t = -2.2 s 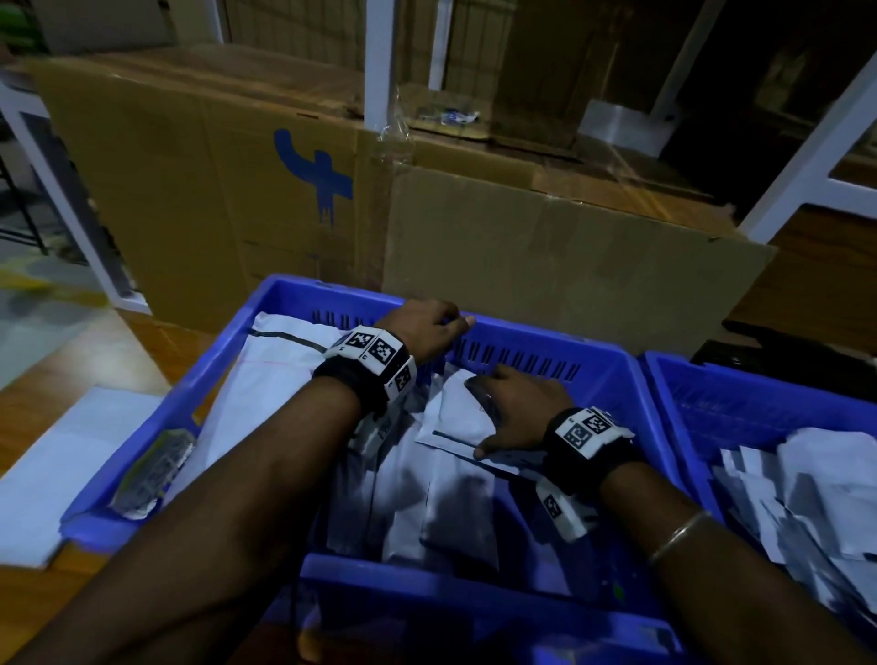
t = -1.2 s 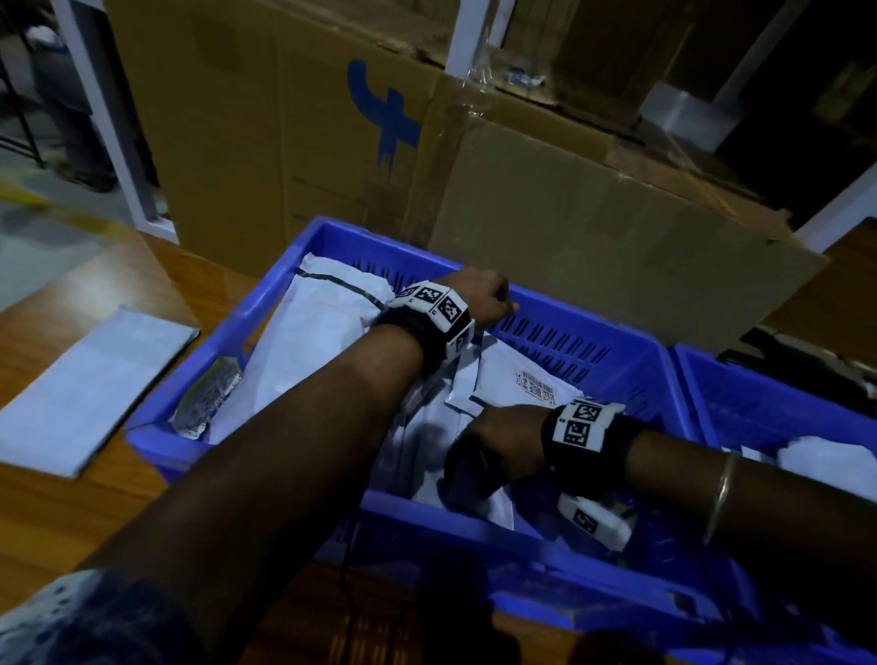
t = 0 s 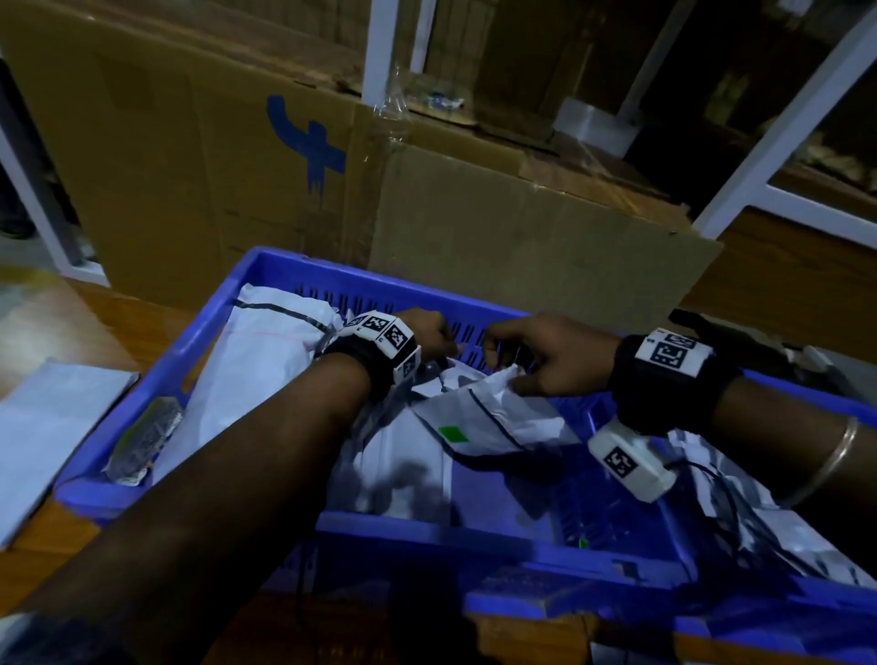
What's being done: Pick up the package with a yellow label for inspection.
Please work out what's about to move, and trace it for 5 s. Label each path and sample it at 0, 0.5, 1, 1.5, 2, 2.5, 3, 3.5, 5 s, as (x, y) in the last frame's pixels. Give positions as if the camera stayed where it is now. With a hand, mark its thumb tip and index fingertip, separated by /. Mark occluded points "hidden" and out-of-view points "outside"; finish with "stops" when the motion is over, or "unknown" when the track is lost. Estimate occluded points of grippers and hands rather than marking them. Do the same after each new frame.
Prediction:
white package with green label: (491, 417) (531, 407) (515, 374) (487, 363) (473, 349) (481, 349) (478, 340) (480, 318) (479, 359)
left hand: (458, 350)/(444, 357) (481, 340)/(460, 365) (474, 353)/(459, 353) (465, 331)/(463, 327) (475, 300)/(459, 274) (475, 290)/(471, 287) (470, 284)/(450, 260) (475, 311)/(472, 294) (446, 313)/(437, 318)
right hand: (511, 383)/(492, 369) (581, 342)/(550, 322) (584, 334)/(571, 314) (513, 341)/(506, 332) (480, 337)/(480, 328) (477, 309)/(476, 308) (501, 286)/(501, 279) (514, 293)/(541, 272) (509, 336)/(512, 321)

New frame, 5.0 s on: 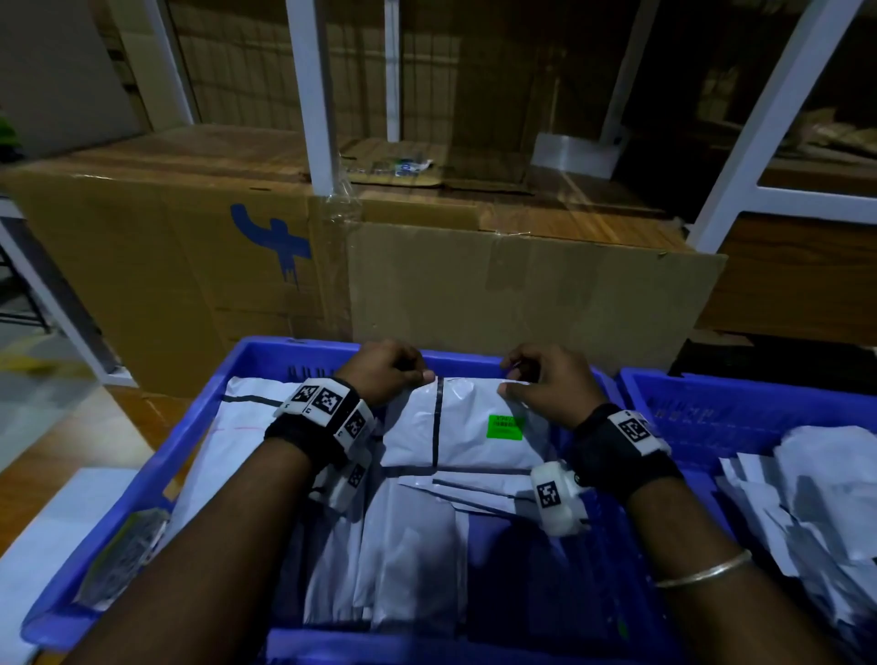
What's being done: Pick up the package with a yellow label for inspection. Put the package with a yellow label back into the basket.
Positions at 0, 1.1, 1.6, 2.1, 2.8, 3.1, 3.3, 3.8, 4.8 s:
white package with green label: (466, 424) (467, 461) (448, 458) (432, 459) (451, 453) stops
white package with white barcode label: (417, 555) (417, 555) (417, 555) (417, 555) (401, 546) (407, 539) (422, 537) (443, 524) (476, 448)
left hand: (432, 376)/(422, 382) (438, 390)/(432, 384) (437, 373)/(429, 370) (428, 360)/(420, 362) (430, 363)/(422, 363) (431, 366)/(421, 363) (431, 367)/(421, 366) (434, 374)/(422, 371) (459, 369)/(438, 395)
right hand: (502, 391)/(503, 375) (466, 482)/(465, 426) (461, 492)/(458, 434) (444, 490)/(443, 435) (411, 585)/(371, 575) (400, 610)/(390, 585) (416, 599)/(417, 569) (464, 573)/(456, 544) (531, 374)/(502, 384)

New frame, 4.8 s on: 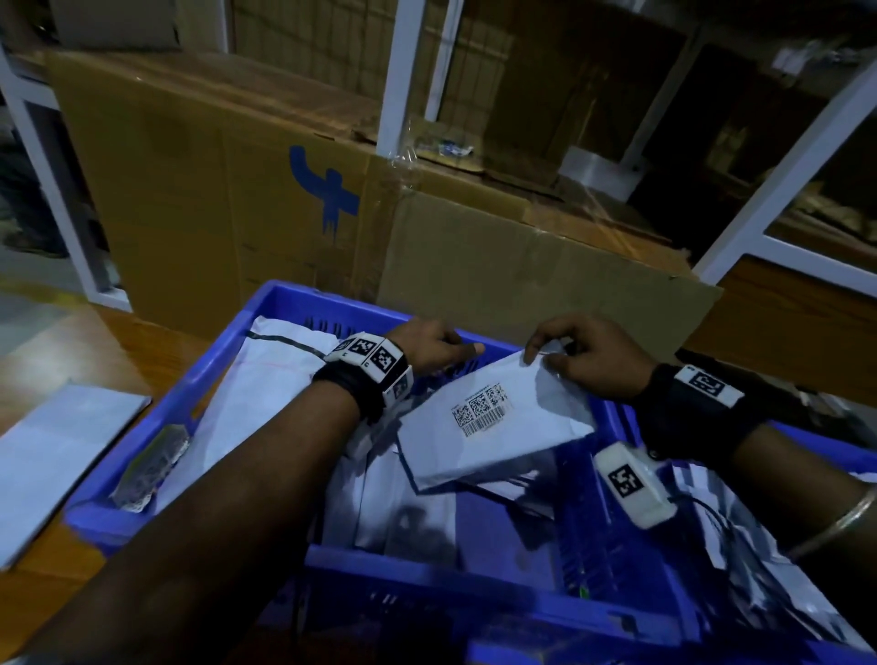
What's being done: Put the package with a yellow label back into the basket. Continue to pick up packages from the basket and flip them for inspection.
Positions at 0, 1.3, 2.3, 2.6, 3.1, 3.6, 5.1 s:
white package with white barcode label: (493, 417) (474, 391) (488, 365) (490, 359) (489, 370) (494, 325) (492, 382)
left hand: (482, 345)/(453, 367) (454, 352)/(443, 354) (426, 283)/(405, 311) (439, 305)/(433, 307) (452, 298)/(450, 296) (467, 310)/(468, 307) (471, 360)/(479, 346)
right hand: (552, 359)/(527, 363) (504, 368)/(509, 365) (538, 343)/(542, 343) (539, 340)/(544, 343) (500, 356)/(497, 353) (514, 330)/(520, 324) (510, 357)/(512, 339)

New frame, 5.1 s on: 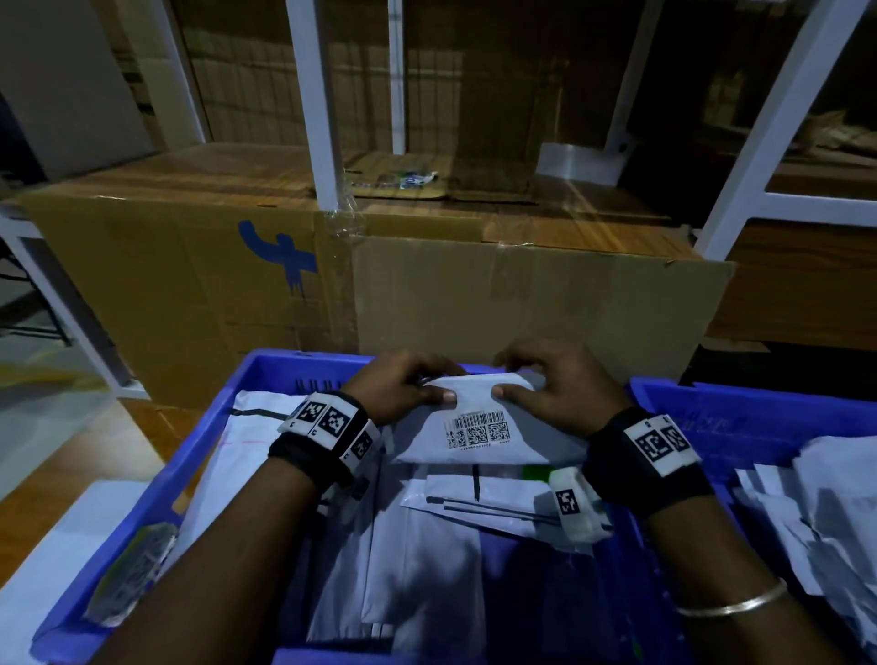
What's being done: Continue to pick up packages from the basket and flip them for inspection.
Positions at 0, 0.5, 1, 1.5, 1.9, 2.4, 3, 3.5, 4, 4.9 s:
white package with white barcode label: (482, 420) (495, 414) (499, 414) (501, 414) (505, 412) (510, 407) (531, 392) (536, 389) (506, 410) (487, 462)
left hand: (456, 399)/(464, 382) (422, 353)/(419, 360) (413, 353)/(412, 359) (419, 351)/(417, 363) (421, 352)/(420, 361) (407, 334)/(412, 344) (433, 410)/(438, 398) (440, 390)/(425, 404) (441, 361)/(412, 388) (427, 375)/(417, 380)
right hand: (495, 389)/(497, 368) (520, 387)/(522, 383) (527, 386)/(530, 382) (529, 384)/(531, 380) (533, 382)/(533, 379) (538, 380)/(540, 376) (563, 366)/(562, 362) (567, 365)/(567, 360) (538, 380)/(534, 370) (504, 429)/(493, 420)

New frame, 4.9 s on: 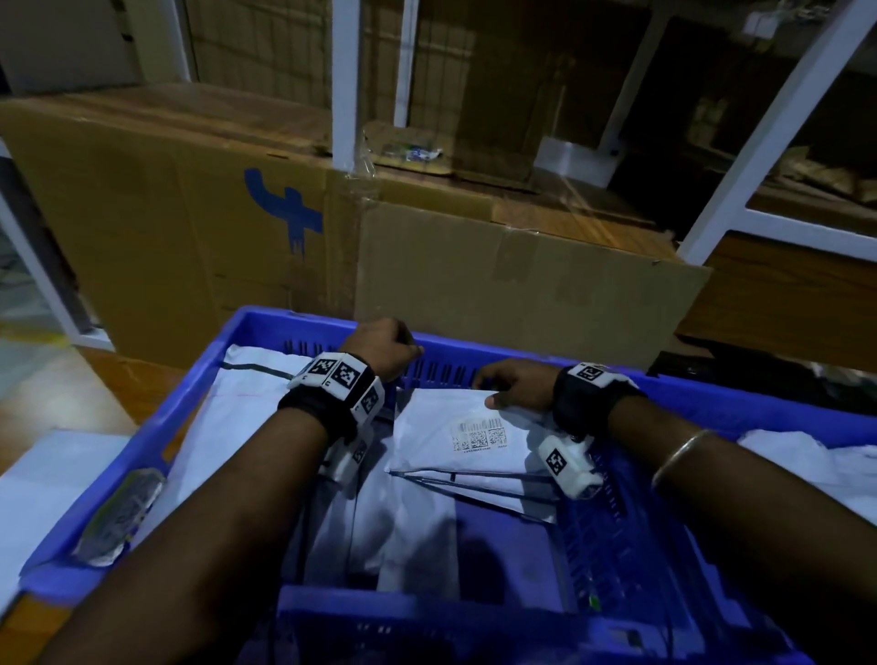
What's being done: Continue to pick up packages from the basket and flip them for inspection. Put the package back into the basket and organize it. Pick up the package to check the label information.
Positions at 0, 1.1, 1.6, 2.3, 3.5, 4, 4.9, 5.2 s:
white package with white barcode label: (474, 432) (454, 436) (475, 435) stops
white package with yellow barcode label: (419, 537) (419, 537) (419, 537) (420, 538) (505, 420) (483, 416) (466, 385) (459, 375)
left hand: (421, 346)/(411, 350) (422, 342)/(409, 346) (428, 350)/(414, 349) (427, 350)/(416, 349) (480, 418)/(470, 411) (454, 403)/(453, 394) (409, 327)/(402, 331) (403, 313)/(398, 316)
right hand: (489, 404)/(477, 395) (460, 483)/(450, 419) (432, 507)/(411, 503) (417, 552)/(392, 541) (563, 389)/(543, 388) (539, 386)/(525, 341) (495, 384)/(491, 365) (514, 385)/(504, 361)

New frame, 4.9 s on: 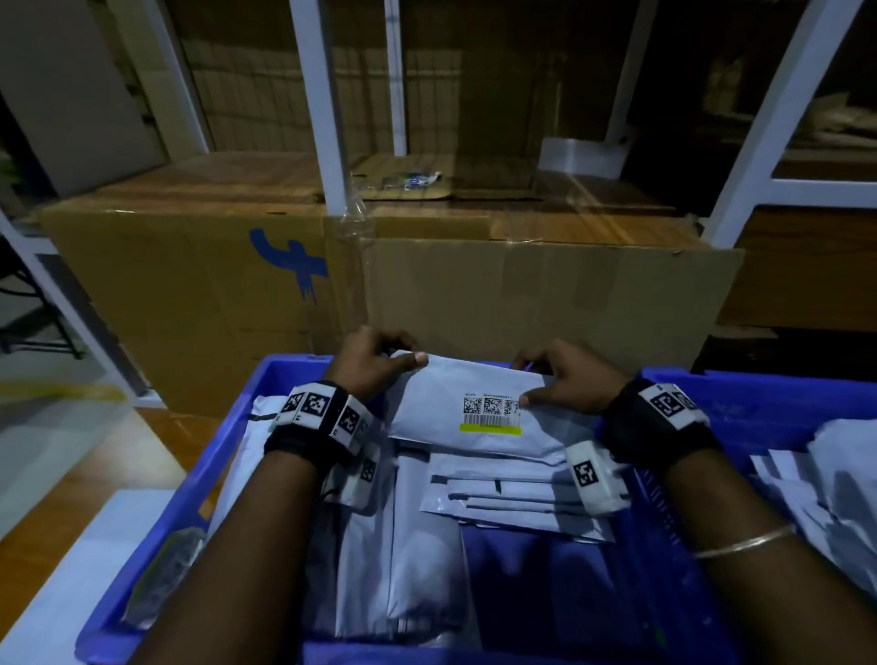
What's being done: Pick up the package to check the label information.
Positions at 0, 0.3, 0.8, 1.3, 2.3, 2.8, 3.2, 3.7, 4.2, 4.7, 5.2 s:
white package with yellow barcode label: (489, 409) (480, 400) (483, 407) (485, 363) (480, 414) (492, 380) (487, 394) (493, 398) (491, 417) (501, 455) (480, 457)
left hand: (424, 356)/(417, 362) (415, 343)/(410, 348) (424, 347)/(421, 350) (415, 321)/(386, 315) (485, 353)/(483, 354) (450, 358)/(446, 363) (447, 368)/(449, 367) (430, 349)/(422, 362) (429, 365)/(421, 359) (437, 388)/(428, 378) (443, 380)/(434, 372)
right hand: (520, 405)/(513, 385) (540, 403)/(526, 379) (483, 403)/(486, 380) (498, 348)/(499, 342) (501, 354)/(507, 331) (550, 347)/(564, 327) (535, 362)/(541, 348) (544, 375)/(542, 368) (549, 380)/(533, 375) (548, 413)/(538, 411) (488, 482)/(479, 433)

